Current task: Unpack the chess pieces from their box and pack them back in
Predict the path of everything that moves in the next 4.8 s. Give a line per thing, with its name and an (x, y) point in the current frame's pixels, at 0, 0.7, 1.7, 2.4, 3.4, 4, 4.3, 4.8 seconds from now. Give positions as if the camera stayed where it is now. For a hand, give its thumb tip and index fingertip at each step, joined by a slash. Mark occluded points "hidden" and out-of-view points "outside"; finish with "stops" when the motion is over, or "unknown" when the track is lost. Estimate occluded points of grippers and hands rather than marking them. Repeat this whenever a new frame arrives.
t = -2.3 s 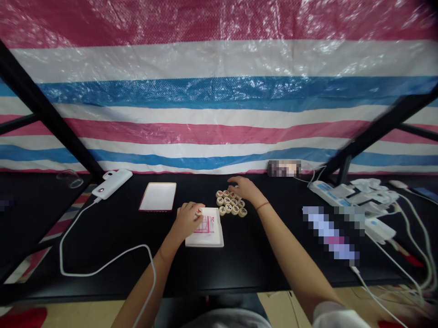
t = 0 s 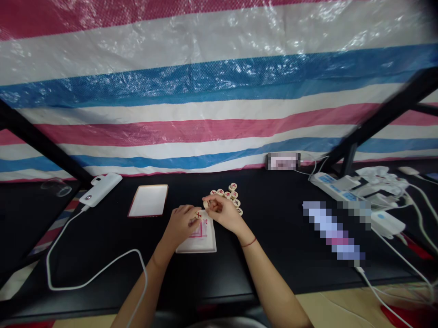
round wooden chess piece, red character: (198, 215) (189, 216) (190, 217) (190, 217) hidden hidden hidden (183, 220)
round wooden chess piece, red character: (207, 204) (196, 216) (188, 219) stops
round wooden chess piece, red character: (233, 187) (233, 187) (234, 183) (233, 182) (207, 222) (221, 227) (220, 228) (204, 224)
left hand: (198, 218)/(201, 210) (190, 220)/(197, 205) (195, 218)/(198, 210) (195, 220)/(198, 211) (206, 228)/(209, 216) (206, 224)/(206, 223) (205, 222)/(206, 215) (183, 221)/(184, 209)
right hand: (206, 210)/(202, 201) (198, 218)/(195, 215) (232, 180)/(236, 177) (232, 180)/(233, 180) (205, 226)/(207, 215) (217, 226)/(220, 219) (216, 228)/(218, 220) (208, 222)/(205, 221)

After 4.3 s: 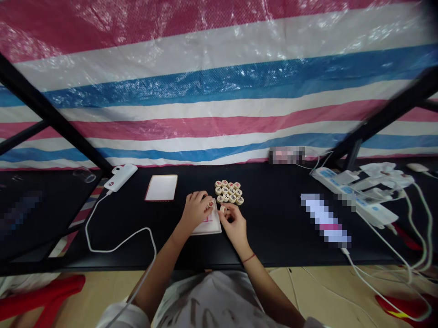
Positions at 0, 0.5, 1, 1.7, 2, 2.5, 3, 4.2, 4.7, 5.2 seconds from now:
round wooden chess piece, red character: (222, 209) (210, 204) (199, 202) stops
round wooden chess piece, red character: hidden hidden (220, 186) (207, 186) (198, 201) (208, 207) (207, 211) (210, 201) stops
round wooden chess piece, red character: hidden hidden hidden hidden hidden hidden hidden hidden (222, 181) (200, 201)
left hand: (210, 207)/(211, 201) (191, 205)/(192, 196) (190, 211)/(195, 198) (192, 207)/(193, 193) (193, 209)/(196, 201) (192, 214)/(192, 213) (191, 213)/(193, 212) (190, 207)/(192, 198) (188, 206)/(191, 200) (198, 208)/(201, 200)
right hand: (220, 212)/(222, 206) (213, 206)/(210, 206) (214, 187)/(213, 184) (201, 189)/(201, 183) (192, 207)/(192, 197) (203, 211)/(205, 207) (200, 215)/(199, 211) (212, 191)/(212, 185) (220, 182)/(222, 177) (195, 205)/(197, 194)

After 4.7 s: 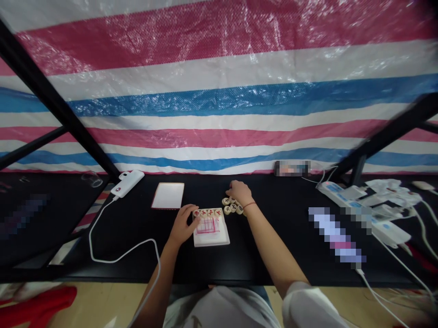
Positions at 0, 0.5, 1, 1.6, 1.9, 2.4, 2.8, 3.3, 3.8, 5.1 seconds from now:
round wooden chess piece, red character: (230, 191) (210, 211) (210, 217) (197, 223) stops
round wooden chess piece, red character: hidden hidden (220, 214) (207, 221) (206, 221) (205, 221) stops
left hand: (197, 215)/(199, 209) (207, 218)/(210, 210) (209, 227)/(208, 228) (203, 225)/(206, 210) (201, 226)/(205, 208) (205, 228)/(206, 208) (206, 225)/(207, 206) (202, 227)/(206, 206) (205, 229)/(208, 207) unknown
right hand: (228, 192)/(229, 188) (205, 215)/(207, 203) (217, 218)/(220, 213) (210, 225)/(207, 222) (211, 224)/(207, 221) (213, 225)/(208, 224) (237, 200)/(233, 198) (238, 197)/(234, 195) stops

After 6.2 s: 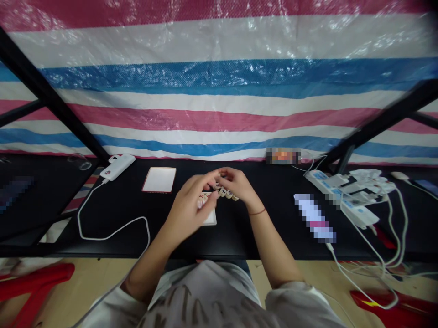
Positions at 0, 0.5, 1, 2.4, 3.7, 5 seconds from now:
round wooden chess piece, red character: (218, 179) (214, 194) (212, 203) hidden hidden (201, 201)
round wooden chess piece, red character: hidden (237, 182) (237, 182) (233, 181) (224, 202) (208, 201)
left hand: (212, 204)/(219, 185) (201, 201)/(205, 196) (204, 207)/(204, 202) (204, 206)/(206, 192) (209, 207)/(209, 206) (189, 195)/(192, 192)
right hand: (215, 177)/(215, 173) (212, 194)/(214, 191) (211, 206)/(211, 201) (232, 179)/(236, 178) (221, 201)/(226, 202) (218, 176)/(221, 178)

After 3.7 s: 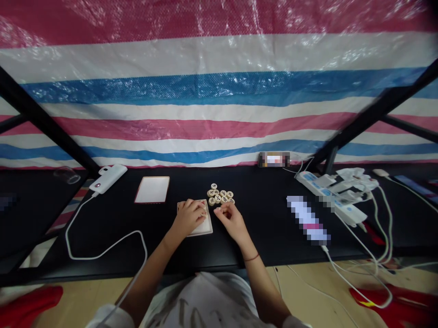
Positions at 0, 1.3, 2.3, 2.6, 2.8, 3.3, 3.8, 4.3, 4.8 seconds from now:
round wooden chess piece, red character: (219, 210) (203, 210) stops
round wooden chess piece, dark character: (214, 187) (214, 183) (210, 191) (208, 189) (194, 197) (200, 207) (188, 222) (184, 222) (182, 220)
left hand: (204, 216)/(204, 215) (183, 205)/(186, 202) (182, 204)/(186, 203) (182, 204)/(183, 197) (189, 204)/(188, 190) (183, 219)/(185, 217) (180, 214)/(183, 214) (177, 208)/(180, 206) (177, 208)/(179, 206)
right hand: (216, 210)/(221, 209) (212, 183)/(215, 184) (207, 194)/(208, 189) (205, 191)/(203, 186) (192, 196)/(192, 188) (198, 209)/(196, 205) (189, 227)/(186, 223) (187, 227)/(183, 221) (211, 194)/(210, 191)

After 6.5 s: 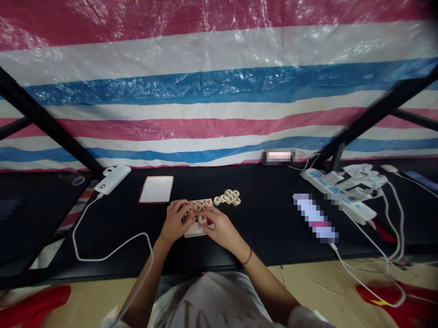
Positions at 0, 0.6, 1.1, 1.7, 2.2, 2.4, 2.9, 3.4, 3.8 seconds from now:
round wooden chess piece, dark character: (229, 193) (229, 193) (227, 192) (214, 194) (215, 206) (220, 212) (208, 219) (204, 219) (203, 219)
left hand: (191, 215)/(195, 210) (187, 213)/(195, 206) (190, 213)/(196, 206) (192, 212)/(195, 203) (198, 215)/(198, 211) (205, 223)/(205, 224) (199, 216)/(200, 214) (193, 211)/(195, 209) (194, 211)/(196, 209)
right hand: (205, 224)/(197, 218) (198, 224)/(195, 221) (225, 190)/(227, 191) (212, 193)/(213, 190) (213, 206)/(213, 204) (218, 213)/(218, 208) (208, 224)/(206, 221) (204, 224)/(204, 220) (200, 224)/(205, 222)

